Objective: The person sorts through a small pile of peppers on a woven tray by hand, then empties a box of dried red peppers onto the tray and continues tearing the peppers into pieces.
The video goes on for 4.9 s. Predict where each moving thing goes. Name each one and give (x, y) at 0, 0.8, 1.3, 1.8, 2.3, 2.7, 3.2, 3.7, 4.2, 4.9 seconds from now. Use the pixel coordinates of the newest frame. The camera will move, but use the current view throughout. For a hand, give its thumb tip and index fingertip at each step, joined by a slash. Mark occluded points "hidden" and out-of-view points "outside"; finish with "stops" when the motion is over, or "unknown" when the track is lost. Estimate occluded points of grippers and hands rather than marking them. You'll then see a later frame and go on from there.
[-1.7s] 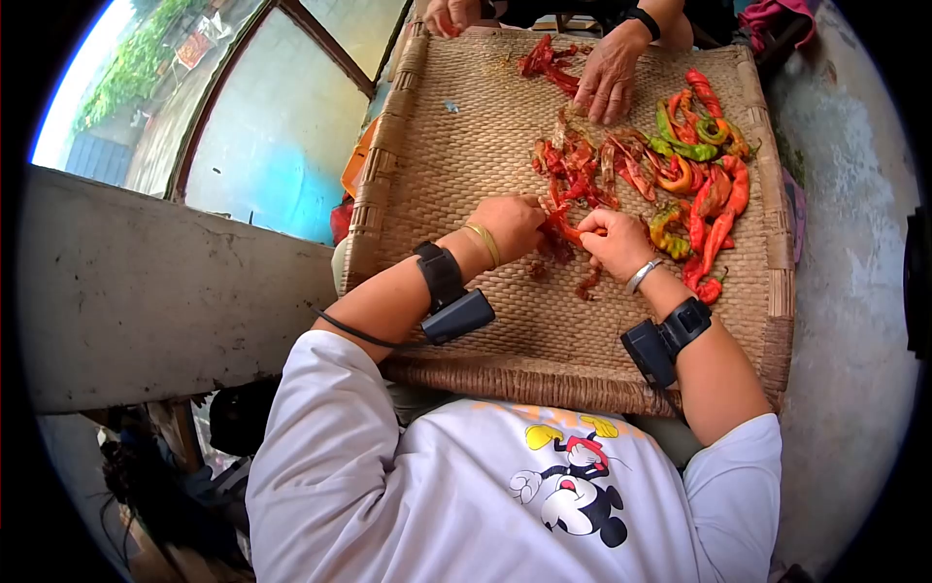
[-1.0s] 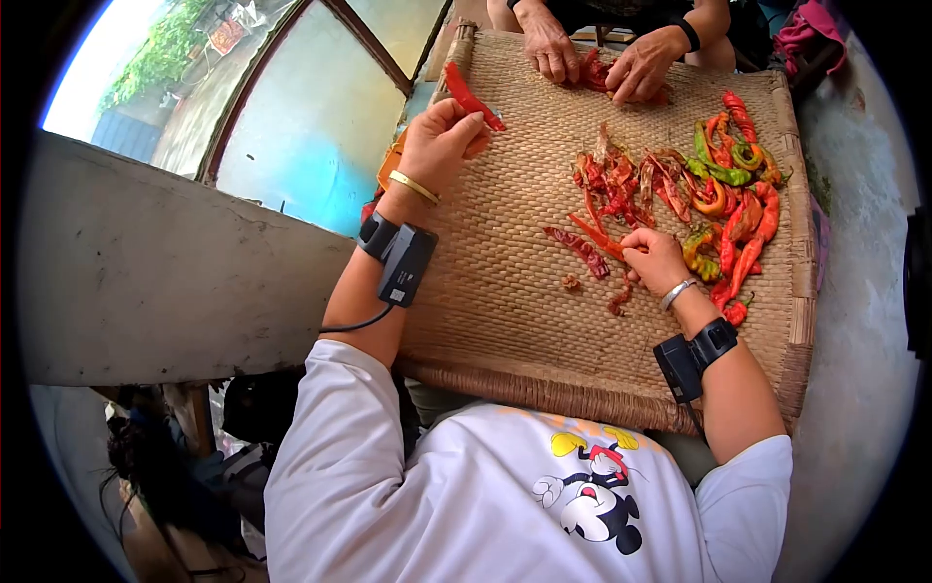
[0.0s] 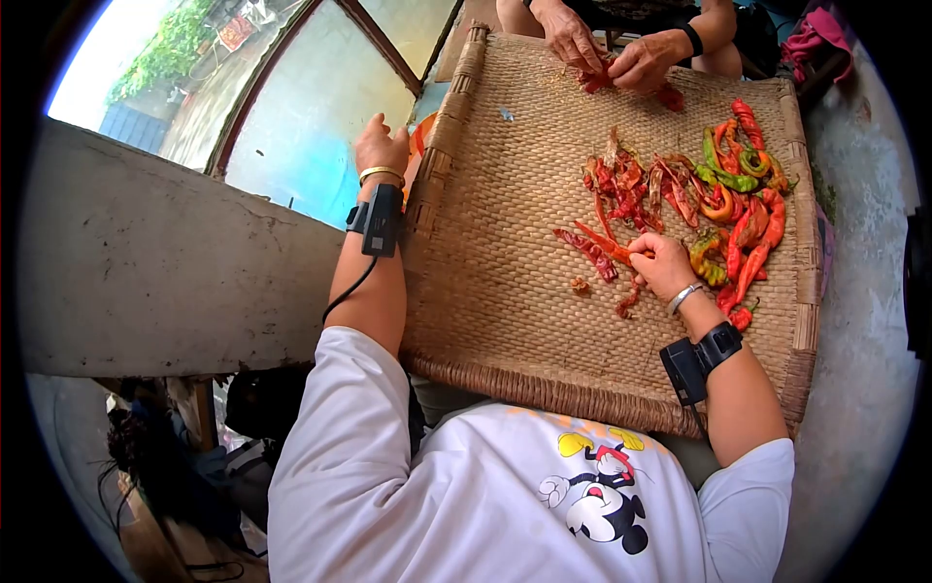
mottled dark red dried pepper: (588, 252) (603, 264) (507, 177) (398, 97) hidden hidden hidden hidden hidden hidden
long orange-red pepper: (606, 243) (614, 249) (615, 250) (609, 240) (601, 229) (611, 226) (599, 249) (597, 250) (612, 237) (467, 132)
left hand: (401, 121)/(389, 119) (579, 254)/(595, 240) (588, 235)/(589, 230) (397, 97)/(405, 99) (578, 215)/(592, 188) (600, 239)/(605, 222) (581, 172)/(583, 185) (397, 118)/(422, 113) (614, 257)/(608, 243) (468, 110)/(477, 110)

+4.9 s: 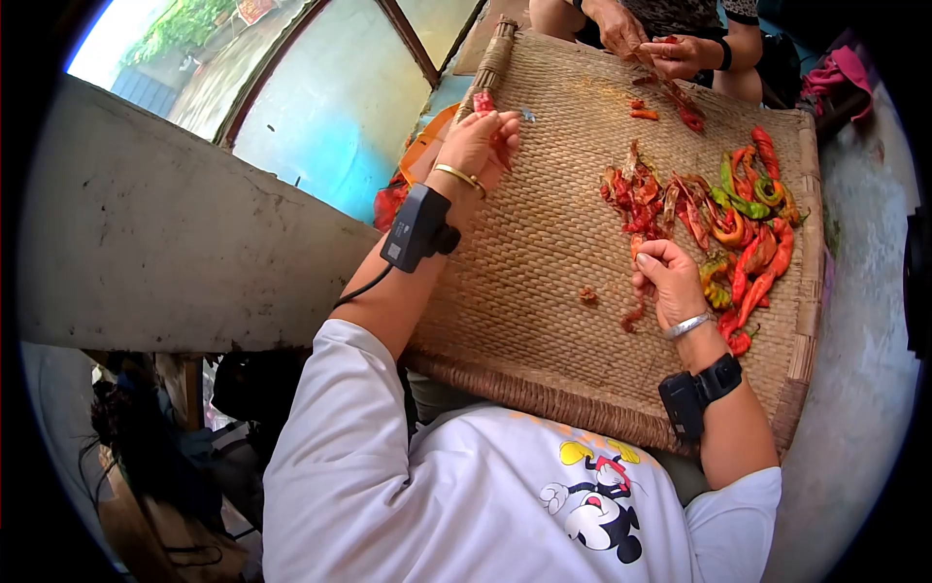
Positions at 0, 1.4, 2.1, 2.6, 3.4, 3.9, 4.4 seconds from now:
short orange pepper piece: (638, 251) (631, 223) (440, 117) hidden hidden hidden hidden
curved brown dried pepper scrap: (633, 315) (633, 315) (633, 315) (633, 315) (644, 335) (648, 326) (652, 318)
left hand: (496, 106)/(505, 107) (619, 226)/(619, 224) (424, 116)/(430, 103) (584, 284)/(584, 261) (605, 305)/(608, 291) (562, 158)/(560, 149) (428, 105)/(419, 101)
right hand: (642, 250)/(639, 247) (650, 243)/(645, 230) (620, 292)/(616, 277) (643, 286)/(647, 267) (647, 314)/(664, 313) (643, 290)/(657, 295) (641, 289)/(653, 295)

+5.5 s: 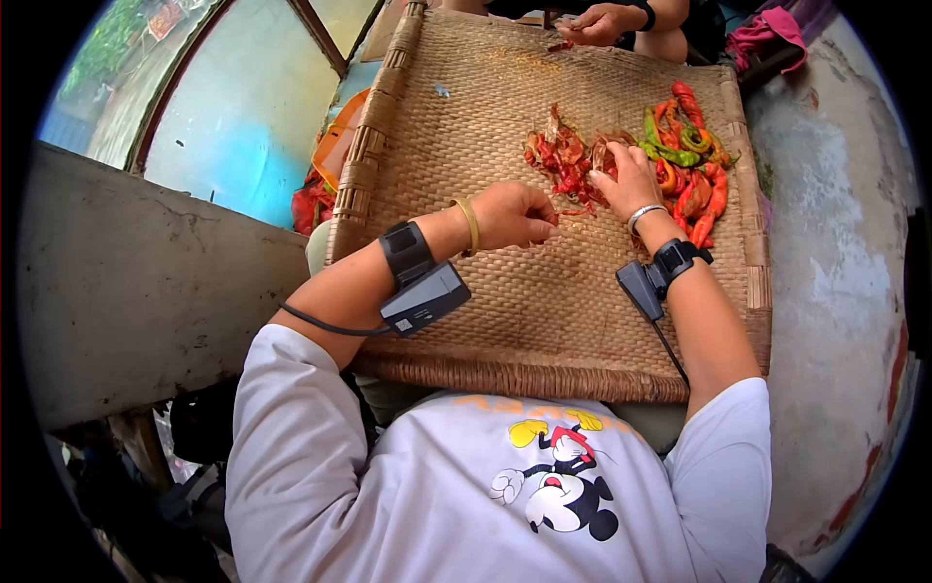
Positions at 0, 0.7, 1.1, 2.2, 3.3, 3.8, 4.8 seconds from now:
small red dried pepper: hidden hidden (575, 180) (577, 188) (583, 186) (551, 182) hidden
left hand: (551, 229)/(547, 228) (518, 198)/(513, 189) (523, 229)/(521, 219) (527, 204)/(520, 206) (461, 102)/(466, 93) (557, 188)/(570, 187) (343, 96)/(364, 86)
right hand: (595, 167)/(613, 145) (575, 217)/(572, 200) (586, 222)/(586, 198) (576, 199)/(571, 195) (581, 193)/(575, 199) (557, 194)/(544, 197) (556, 226)/(560, 215)

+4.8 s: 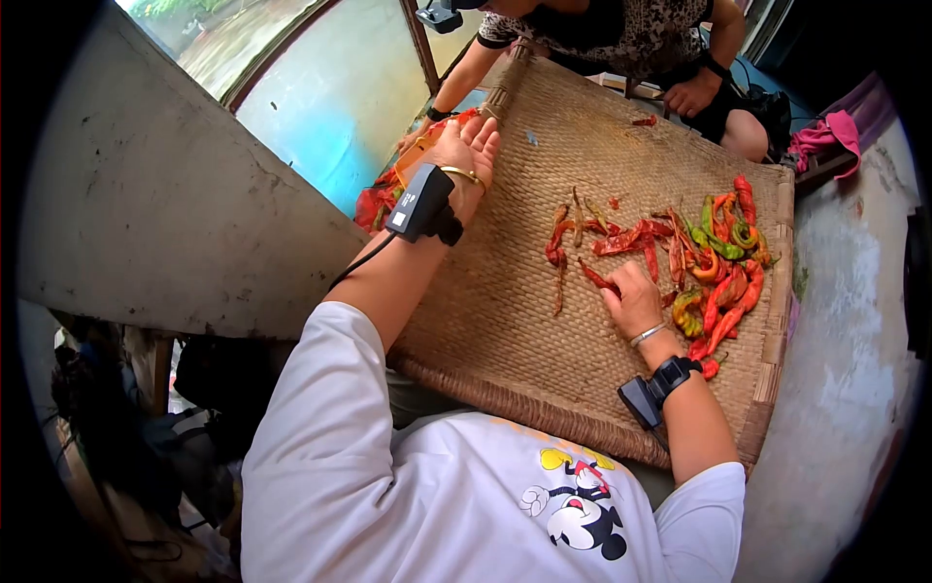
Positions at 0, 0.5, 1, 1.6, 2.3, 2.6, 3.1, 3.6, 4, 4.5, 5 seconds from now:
slender dark red dried pepper: (597, 277) (616, 247) (574, 174) hidden hidden hidden hidden hidden hidden hidden hidden
pale dried pepper scrap: hidden hidden hidden (606, 235) (606, 235) (619, 238) (610, 246) (605, 256) (613, 300) (628, 299) hidden
wrinkled red dried pepper: (616, 243) (616, 243) (616, 243) (616, 243) (616, 243) (626, 261) (626, 273) (640, 260) (643, 291) (664, 307) (668, 312)
left hand: (449, 118)/(469, 114) (609, 244)/(609, 244) (580, 166)/(587, 174) (448, 114)/(474, 114) (580, 266)/(594, 253) (590, 248)/(599, 240) (599, 232)/(603, 230) (596, 242)/(599, 239) (602, 282)/(606, 279) (611, 277)/(614, 268) (604, 279)/(614, 263)
right hand: (605, 288)/(611, 279) (617, 258)/(610, 259) (630, 259)/(625, 259) (667, 277)/(677, 269) (643, 279)/(644, 268) (650, 278)/(650, 251) (645, 276)/(643, 268) (641, 263)/(649, 264) (644, 293)/(653, 305) (668, 307)/(667, 315) (671, 310)/(670, 306)

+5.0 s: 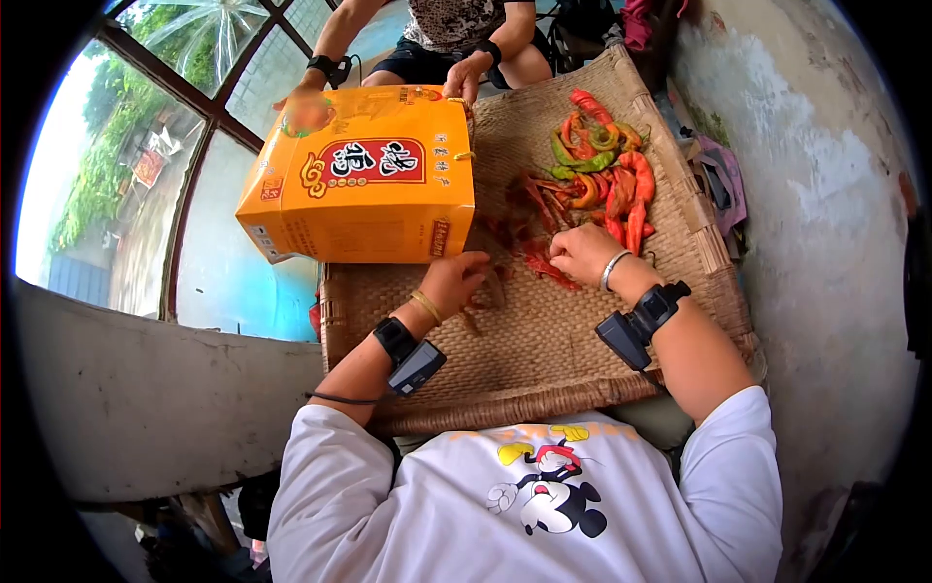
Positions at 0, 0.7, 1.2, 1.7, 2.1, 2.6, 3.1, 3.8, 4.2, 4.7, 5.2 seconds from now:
left hand: (480, 273)/(483, 254) (497, 289)/(497, 277) (463, 238)/(462, 227) (518, 237)/(515, 212) (425, 254)/(421, 239) (496, 266)/(480, 206) (449, 238)/(443, 211) (462, 248)/(454, 215) (474, 241)/(469, 228) (486, 234)/(485, 204) (491, 233)/(487, 208)
right hand: (554, 258)/(557, 253) (568, 219)/(563, 206) (569, 212)/(566, 203) (543, 274)/(528, 245) (557, 278)/(546, 259) (544, 262)/(538, 247) (572, 239)/(574, 225) unknown

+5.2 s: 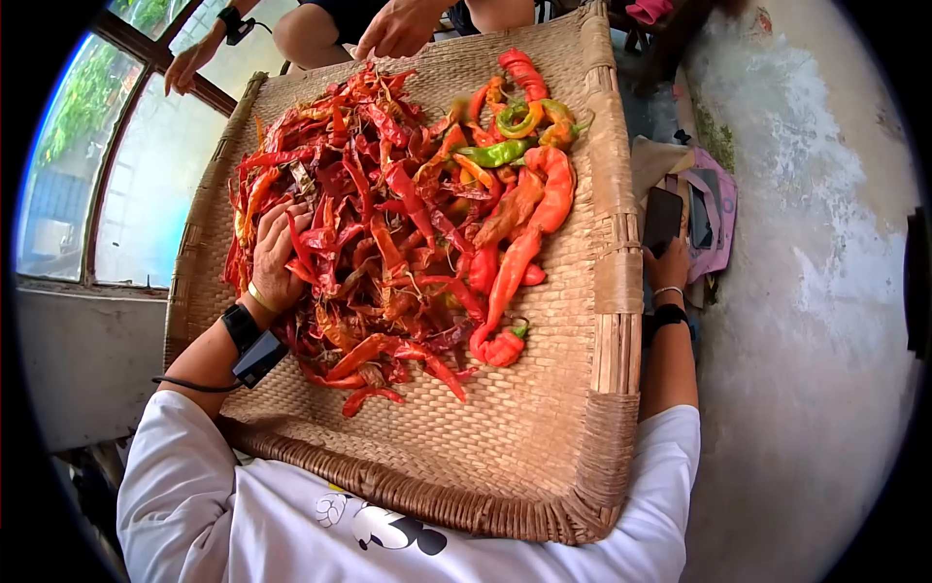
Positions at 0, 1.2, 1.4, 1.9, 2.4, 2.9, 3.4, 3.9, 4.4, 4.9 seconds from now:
left hand: (311, 242)/(309, 210) (303, 239)/(305, 215) (317, 242)/(315, 221) (320, 245)/(319, 226) (313, 258)/(316, 233) (315, 261)/(318, 237) (281, 290)/(286, 269) (256, 303)/(265, 286) (247, 283)/(254, 273) (143, 207)/(161, 194)
right hand: (644, 247)/(674, 233) (643, 239)/(677, 215) (643, 239)/(676, 214) (643, 240)/(677, 212) (661, 280)/(673, 269) unknown

